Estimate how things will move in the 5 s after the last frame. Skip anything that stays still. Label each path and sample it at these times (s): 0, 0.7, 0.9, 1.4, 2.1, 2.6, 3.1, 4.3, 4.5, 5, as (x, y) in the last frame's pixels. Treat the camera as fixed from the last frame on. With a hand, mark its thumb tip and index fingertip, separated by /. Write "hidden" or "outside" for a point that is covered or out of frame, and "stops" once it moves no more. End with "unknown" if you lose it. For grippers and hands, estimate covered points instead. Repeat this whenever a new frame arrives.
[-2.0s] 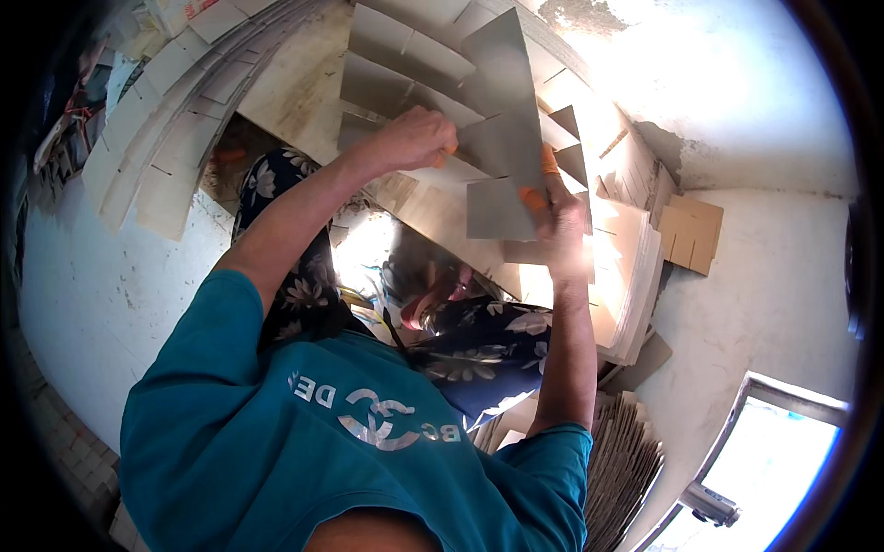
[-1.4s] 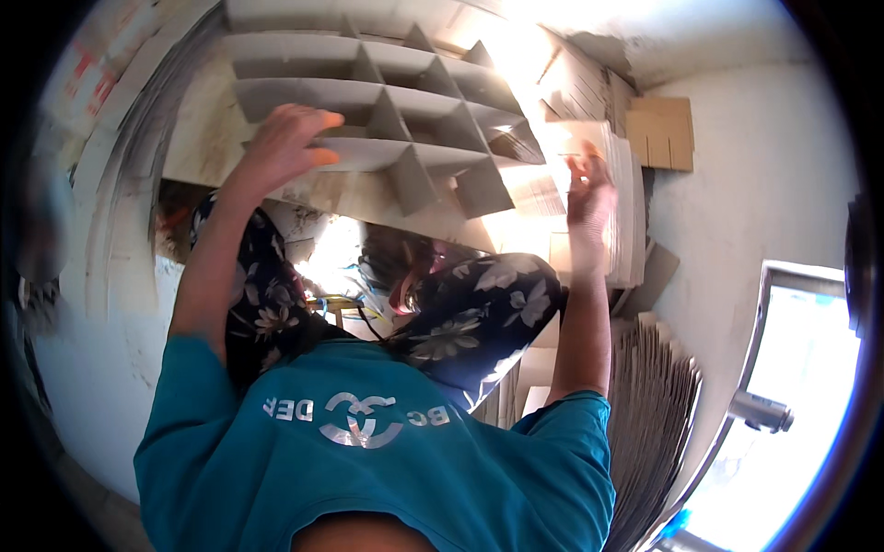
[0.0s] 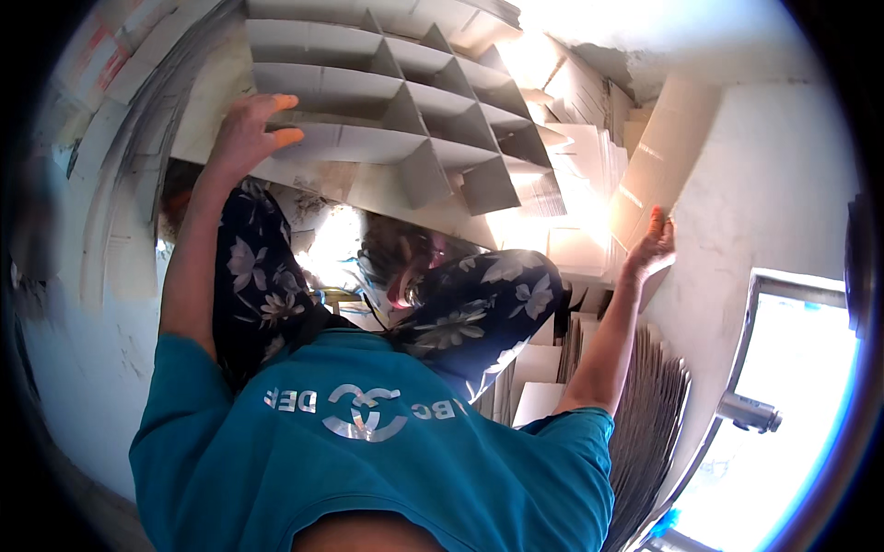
cardboard divider grid: (407, 108) (336, 84) (334, 88) (327, 78) (394, 88) (400, 101) (371, 106) hidden hidden hidden
short slotted cardboard strip: (403, 105) hidden hidden hidden (415, 81) (408, 100) hidden hidden hidden hidden
short slotted cardboard strip: (660, 159) (365, 52) (369, 56) (356, 65) (335, 88) (335, 94) hidden hidden hidden hidden
short slotted cardboard strip: hidden hidden hidden hidden hidden hidden (591, 193) (571, 198) (588, 189) (643, 164)
left hand: (296, 132)/(294, 101) (317, 135)/(317, 124) (317, 133)/(317, 122) (320, 129)/(320, 119) (327, 125)/(328, 114) (335, 119)/(356, 57) (338, 91)/(347, 88) (306, 98)/(320, 64) (344, 79)/(356, 51) (424, 16)/outside
right hand: (654, 210)/(653, 211) (412, 90)/(420, 52) (414, 87)/(423, 44) (400, 98)/(404, 68) (354, 118)/(356, 104) (458, 71)/(497, 44) (442, 136)/(450, 120) (573, 238)/(606, 229) (586, 237)/(607, 236) (619, 205)/(629, 202)

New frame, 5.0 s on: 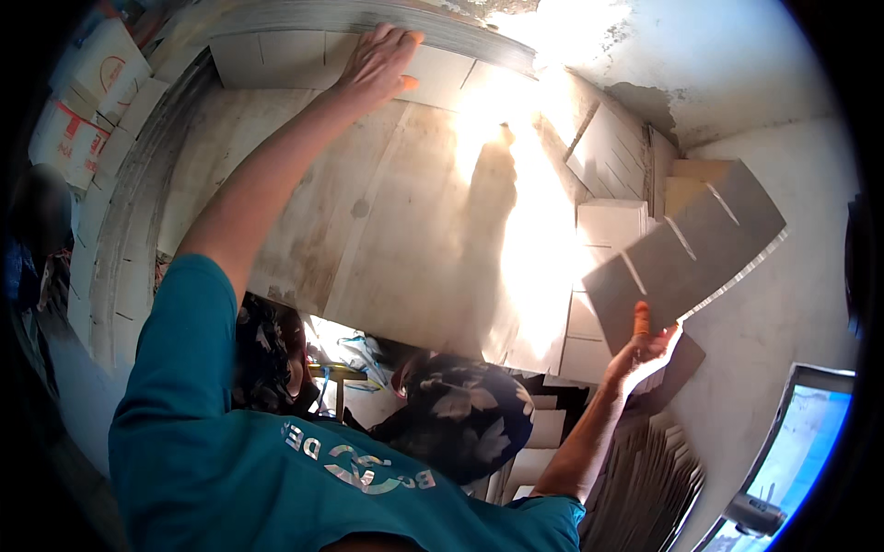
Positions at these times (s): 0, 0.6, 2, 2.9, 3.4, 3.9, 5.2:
short slotted cardboard strip: (684, 251) (593, 127) (543, 91) (573, 105) (614, 160) (621, 178) (636, 188)
stack of long cardboard strips: (373, 52) (373, 52) (373, 52) (361, 44) (378, 57) (373, 64) (385, 94)
long slotted cardboard strip: (373, 66) (377, 73) (415, 185) (419, 204) (425, 228) (418, 241) (435, 292)
left hand: (409, 76)/(418, 39) (414, 55)/(422, 48) (428, 76)/(441, 43) (419, 88)/(427, 80) (386, 58)/(429, 0) (385, 81)/(447, 29) (421, 111)/(454, 65)
right hand: (647, 310)/(661, 303) (567, 204)/(619, 179) (520, 193)/(565, 153) (546, 213)/(587, 181) (572, 246)/(612, 224) (581, 254)/(615, 244) (583, 280)/(631, 264)

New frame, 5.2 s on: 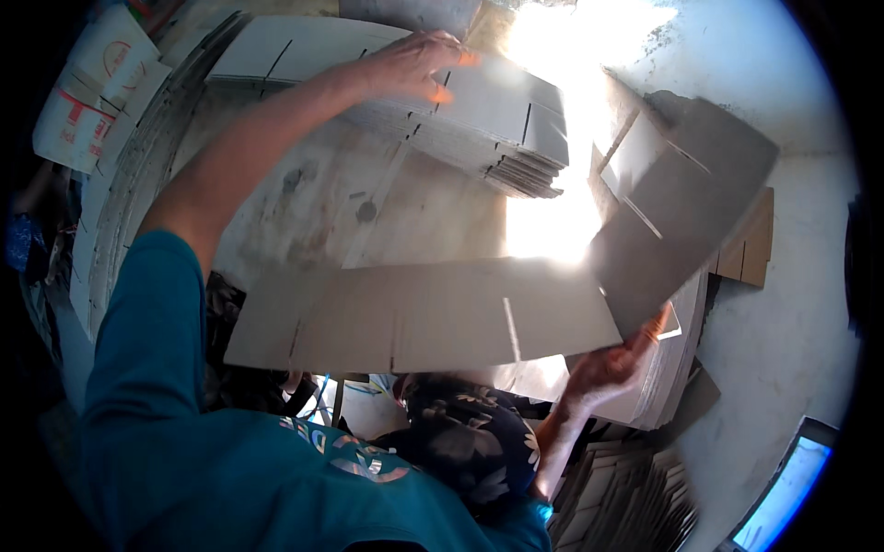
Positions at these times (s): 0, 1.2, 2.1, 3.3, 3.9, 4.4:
short slotted cardboard strip: (677, 214) (619, 161) (632, 174) (621, 189) (615, 198) (608, 215)
stack of long cardboard strips: (394, 86) (393, 64) stops
long slotted cardboard strip: (442, 315) (440, 294) (446, 309) (443, 329) stops
long slotted cardboard strip: (387, 62) (377, 62) (391, 122) (479, 286) (484, 283) (488, 294)
long slotted cardboard strip: hidden hidden (408, 62) (384, 55) (394, 87) (419, 132)
left hand: (441, 106)/(482, 55) (477, 122)/(482, 104) (515, 169)/(524, 160) (506, 95)/(513, 83) (530, 114)/(537, 113) (549, 144)/(540, 137)
right hand: (608, 315)/(663, 302) (559, 268)/(611, 240) (577, 293)/(618, 258) (553, 308)/(605, 284) (553, 310)/(596, 278) (553, 319)/(598, 280)

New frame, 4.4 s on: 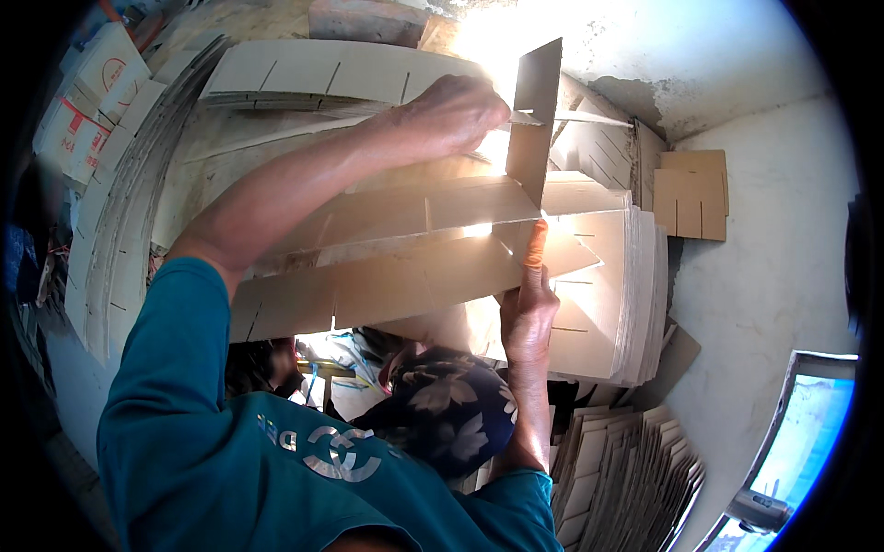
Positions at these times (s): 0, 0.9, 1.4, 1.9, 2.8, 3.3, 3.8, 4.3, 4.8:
short slotted cardboard strip: (530, 166) (488, 229) (492, 252) (502, 265) hidden hidden hidden hidden hidden
long slotted cardboard strip: (407, 279) (382, 351) (377, 341) (374, 295) (357, 282) (345, 283) (346, 294) (339, 284) (348, 272)
long slotted cardboard strip: (421, 210) (333, 246) (234, 301) (234, 301) (234, 301) (234, 301) (234, 301) (263, 268) (306, 239)
long slotted cardboard strip: (373, 124) (351, 156) (307, 177) (307, 177) (307, 177) (307, 177) (307, 177) (323, 156) (326, 156)
short slotted cardboard strip: hidden (586, 287) (586, 287) (590, 277) (479, 257) (452, 250) (442, 250) (437, 243) (428, 235)
left hand: (478, 120)/(470, 116) (433, 170)/(433, 155) (368, 221)/(382, 172) (309, 284)/(319, 275) (362, 293)/(372, 274) (361, 285)/(367, 273) (368, 257)/(370, 238) (350, 144)/(351, 143) (366, 171)/(367, 157)
right hand: (508, 275)/(538, 227) (531, 310)/(524, 256) (593, 319)/(620, 302) (589, 325)/(625, 311) (532, 316)/(561, 250) (506, 301)/(522, 237) (499, 297)/(516, 237) (491, 289)/(501, 224) (458, 268)/(473, 227)

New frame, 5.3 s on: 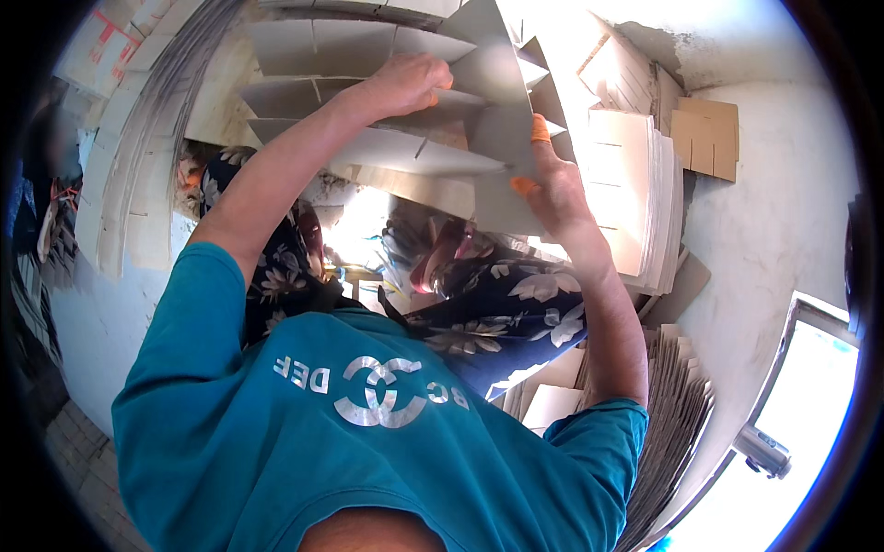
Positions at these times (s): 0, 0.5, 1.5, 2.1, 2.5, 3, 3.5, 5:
long slotted cardboard strip: (407, 152) (408, 153) (406, 153) (406, 153) (402, 153) (401, 146) (405, 144) (389, 164)
long slotted cardboard strip: (407, 105) (404, 97) (399, 96) (399, 96) (399, 96) (399, 96) (399, 96) (382, 109)
long slotted cardboard strip: (394, 47) (393, 46) (355, 38) (355, 38) (355, 38) (355, 38) (355, 38) (376, 58)
short slotted cardboard strip: (619, 190) (619, 190) (615, 186) (610, 131) (435, 103) (418, 92) (401, 93) (419, 115)
left hand: (433, 98)/(426, 88) (447, 52)/(460, 40) (366, 74)/(385, 44) (380, 155)/(386, 125) (389, 143)/(394, 132) (394, 135)/(400, 124) (397, 131)/(401, 124) (339, 51)/(398, 19)
right hand: (520, 180)/(528, 134) (517, 186)/(536, 124) (622, 239)/(653, 235) (653, 197)/(673, 154) (517, 161)/(540, 93) (497, 153)/(505, 93) (476, 139)/(467, 81) (573, 163)/(588, 141)

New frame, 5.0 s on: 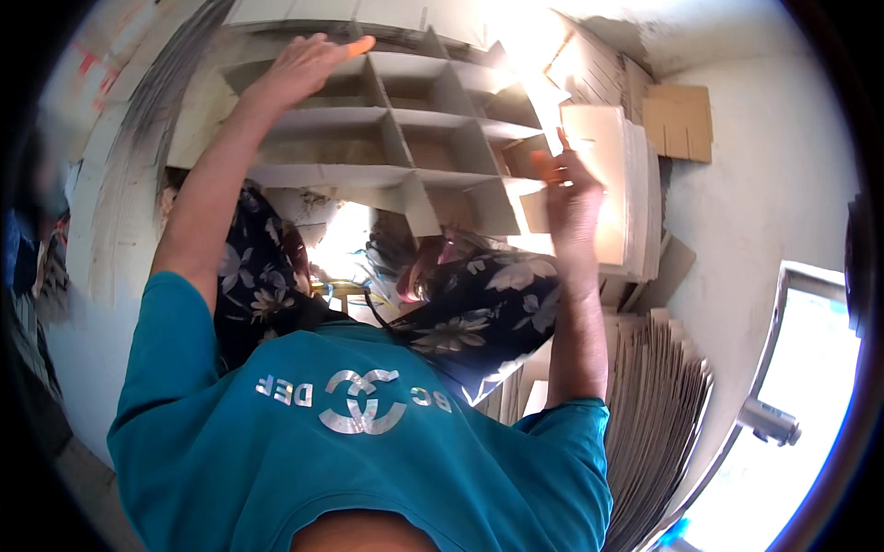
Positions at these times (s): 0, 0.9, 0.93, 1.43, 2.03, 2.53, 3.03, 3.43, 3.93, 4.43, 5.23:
short slotted cardboard strip: (525, 124) (539, 143) (539, 143) (532, 139) (523, 135) (527, 139) (528, 137) (530, 133) (529, 127) hidden hidden
short slotted cardboard strip: (470, 131) (478, 138) (478, 138) hidden hidden (450, 120) (458, 124) (461, 125) (467, 124) hidden hidden
short slotted cardboard strip: (391, 127) (393, 128) (393, 128) hidden hidden (388, 101) (393, 107) (402, 113) (400, 106) hidden hidden
short slotted cardboard strip: (597, 179) (668, 148) (671, 143) (359, 98) (304, 111) (297, 117) (301, 109) (306, 114) (313, 134) hidden hidden
cardboard divider grid: hidden hidden hidden (329, 115) (338, 130) (364, 126) (370, 122) (380, 129) (384, 126) (373, 112) (111, 138)
left hand: (313, 71)/(367, 37) (262, 125)/(262, 85) (263, 131)/(262, 92) (294, 168)/(295, 142) (302, 160)/(303, 146) (303, 159)/(306, 146) (305, 157)/(308, 143) (268, 67)/(276, 47) (284, 89)/(286, 36) (335, 105)/(371, 34) (91, 156)/(78, 141)
right hand: (543, 161)/(555, 138) (659, 218)/(672, 217) (662, 212)/(678, 210) (454, 140)/(462, 84) (376, 152)/(369, 99) (351, 162)/(343, 122) (348, 177)/(340, 129) (361, 197)/(354, 138) (377, 167)/(383, 118) (416, 128)/(438, 88) (601, 141)/(612, 127)

